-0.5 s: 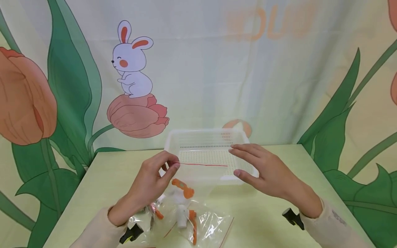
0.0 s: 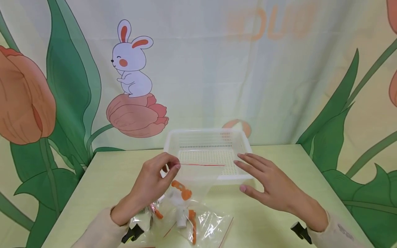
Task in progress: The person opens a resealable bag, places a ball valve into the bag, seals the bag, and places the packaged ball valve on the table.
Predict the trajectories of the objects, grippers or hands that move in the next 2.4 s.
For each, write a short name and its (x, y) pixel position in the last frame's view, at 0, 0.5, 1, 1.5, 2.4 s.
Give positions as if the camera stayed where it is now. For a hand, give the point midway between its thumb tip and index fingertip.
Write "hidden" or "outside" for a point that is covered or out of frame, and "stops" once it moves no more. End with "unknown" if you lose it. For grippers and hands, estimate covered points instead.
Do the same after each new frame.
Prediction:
clear resealable bag with a white and orange ball valve: (194, 186) (198, 190) (205, 195) (219, 202) hidden
left hand: (177, 162) (185, 168) (199, 178) (220, 191) unknown
right hand: (230, 169) (234, 175) (235, 174) (242, 172) unknown

